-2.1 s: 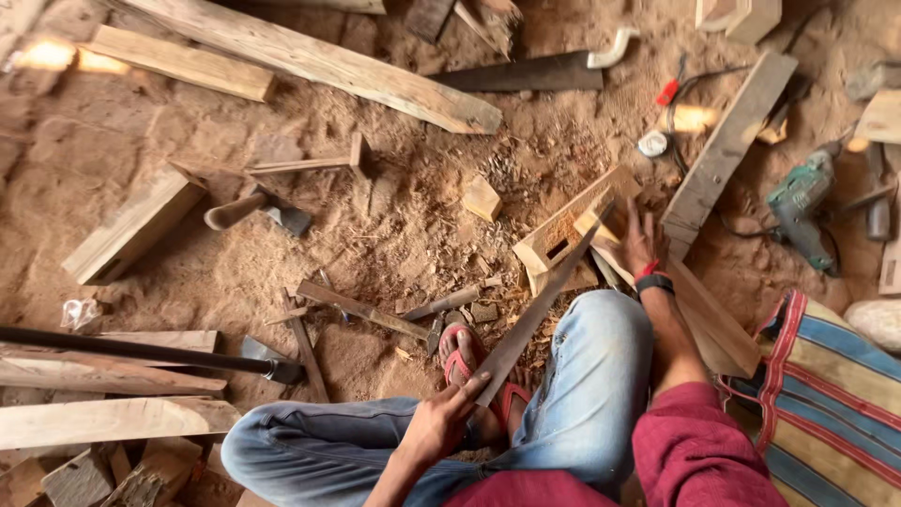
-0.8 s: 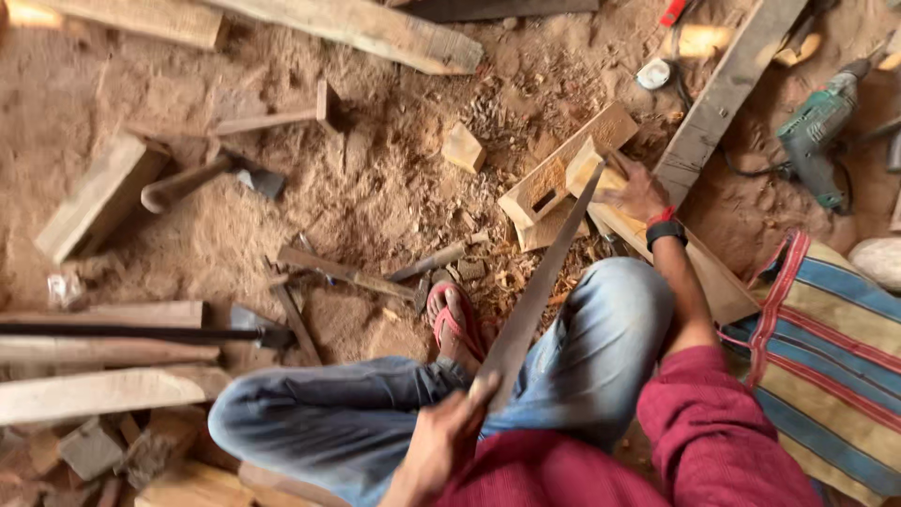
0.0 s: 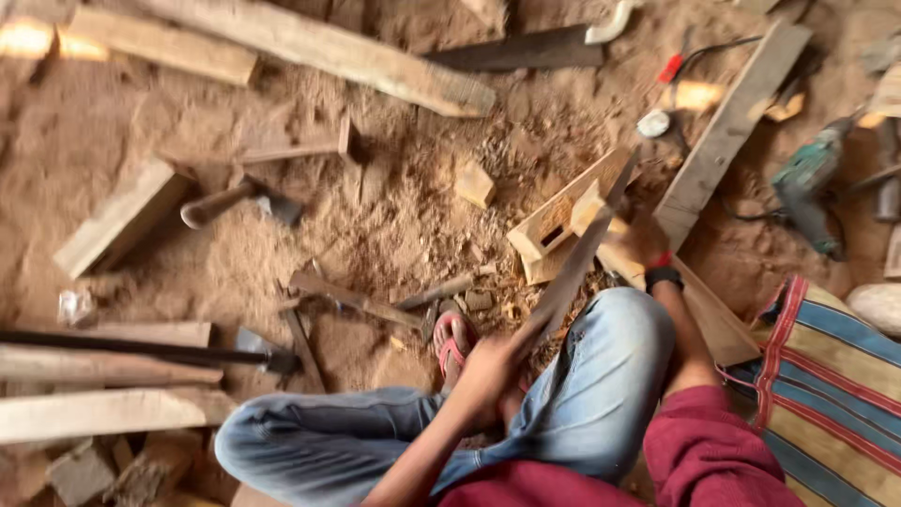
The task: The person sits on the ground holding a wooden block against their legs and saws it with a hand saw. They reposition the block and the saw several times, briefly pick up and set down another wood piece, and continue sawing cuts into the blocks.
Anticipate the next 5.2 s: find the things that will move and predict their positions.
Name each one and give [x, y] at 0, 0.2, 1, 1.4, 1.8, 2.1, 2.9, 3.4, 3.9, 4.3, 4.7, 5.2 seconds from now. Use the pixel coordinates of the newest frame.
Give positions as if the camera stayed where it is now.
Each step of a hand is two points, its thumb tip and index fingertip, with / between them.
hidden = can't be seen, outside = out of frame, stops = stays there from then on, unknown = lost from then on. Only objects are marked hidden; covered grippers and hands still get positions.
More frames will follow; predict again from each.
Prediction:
left hand: [535, 349]/[547, 312] [595, 251]/[611, 211] [564, 300]/[581, 265] [575, 293]/[587, 260] [529, 371]/[544, 328] [563, 309]/[577, 272] [586, 258]/[602, 225] [507, 402]/[515, 363] [509, 408]/[521, 367] [579, 263]/[596, 227] [503, 447]/[505, 398] [532, 361]/[548, 321]
right hand: [595, 235]/[618, 206] [600, 227]/[618, 211] [610, 229]/[611, 195] [606, 224]/[621, 196] [608, 230]/[611, 196] [605, 232]/[616, 200] [610, 231]/[619, 205] [601, 233]/[615, 194] [606, 229]/[618, 185] [614, 226]/[627, 201] [610, 232]/[618, 194] [603, 232]/[612, 197]

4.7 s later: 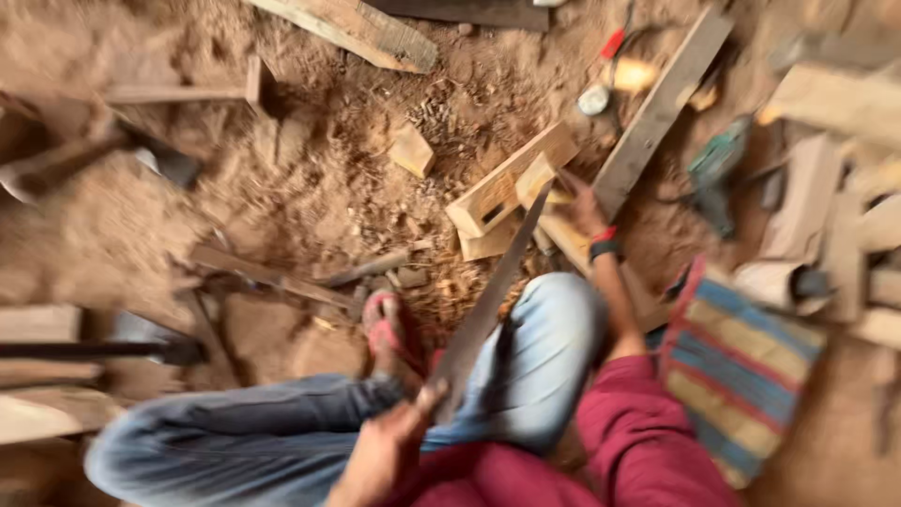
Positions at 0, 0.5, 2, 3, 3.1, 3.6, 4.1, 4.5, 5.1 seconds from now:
left hand: [438, 426]/[441, 378] [467, 337]/[485, 298] [438, 391]/[458, 354] [518, 231]/[539, 198] [506, 249]/[527, 216] [390, 425]/[406, 380] [403, 165]/[384, 118] [434, 67]/[418, 14] outside
right hand: [544, 205]/[553, 168] [537, 205]/[547, 170] [553, 195]/[552, 158] [541, 202]/[556, 176] [538, 199]/[556, 169] [538, 192]/[552, 157] [511, 216]/[555, 169] stops

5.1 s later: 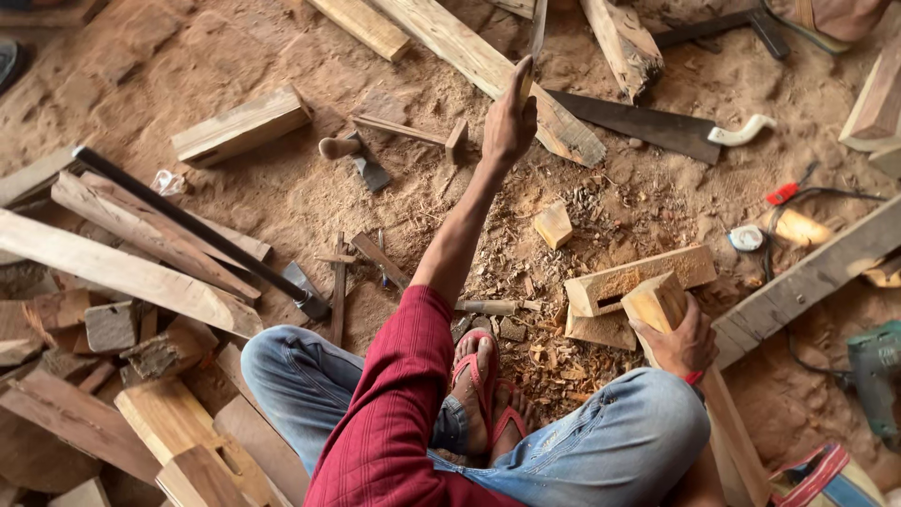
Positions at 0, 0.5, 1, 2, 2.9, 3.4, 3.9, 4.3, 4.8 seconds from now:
left hand: [539, 83]/[531, 28] [516, 93]/[506, 43] [516, 50]/[510, 2] [555, 375]/[571, 336] [636, 338]/[666, 309] [588, 368]/[619, 341] [477, 453]/[505, 422] [622, 349]/[648, 318] [631, 344]/[655, 314]
right hand: [632, 324]/[689, 294] [632, 326]/[688, 295] [627, 327]/[685, 295] [640, 330]/[695, 296] [644, 325]/[674, 300] [641, 322]/[684, 296] [648, 319]/[681, 287] stops

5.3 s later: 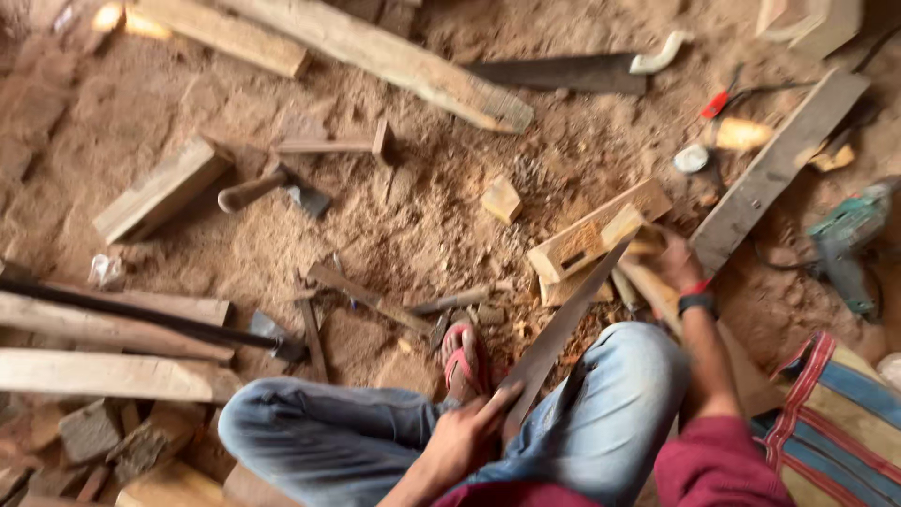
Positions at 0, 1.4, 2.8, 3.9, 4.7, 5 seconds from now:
left hand: [502, 418]/[518, 378] [515, 389]/[539, 351] [615, 277]/[630, 237] [545, 355]/[558, 317] [587, 290]/[598, 272] [557, 330]/[572, 293]
right hand: [627, 254]/[647, 217] [619, 256]/[641, 228] [617, 244]/[671, 197] [616, 245]/[658, 196] [625, 252]/[668, 201] [630, 257]/[659, 209]

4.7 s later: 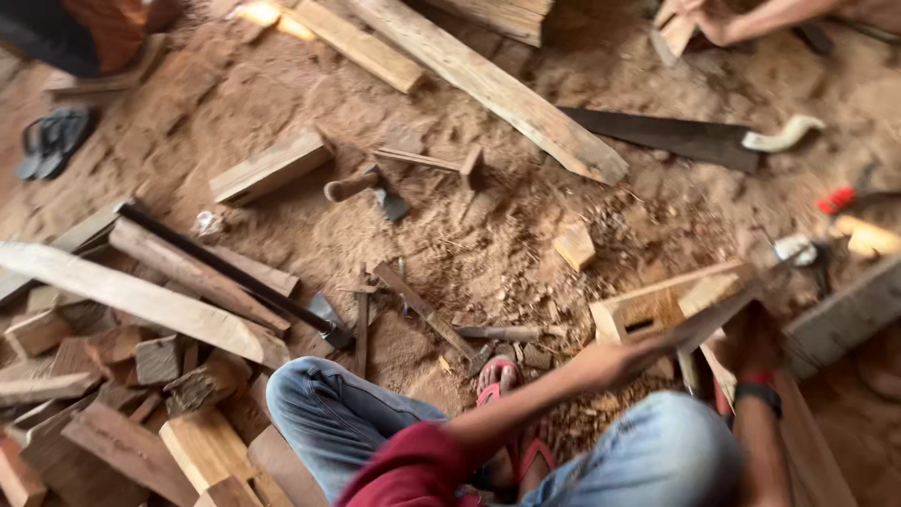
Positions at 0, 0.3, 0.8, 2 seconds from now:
left hand: [649, 363]/[665, 348] [606, 396]/[632, 362] [687, 343]/[715, 312] [508, 440]/[531, 413]

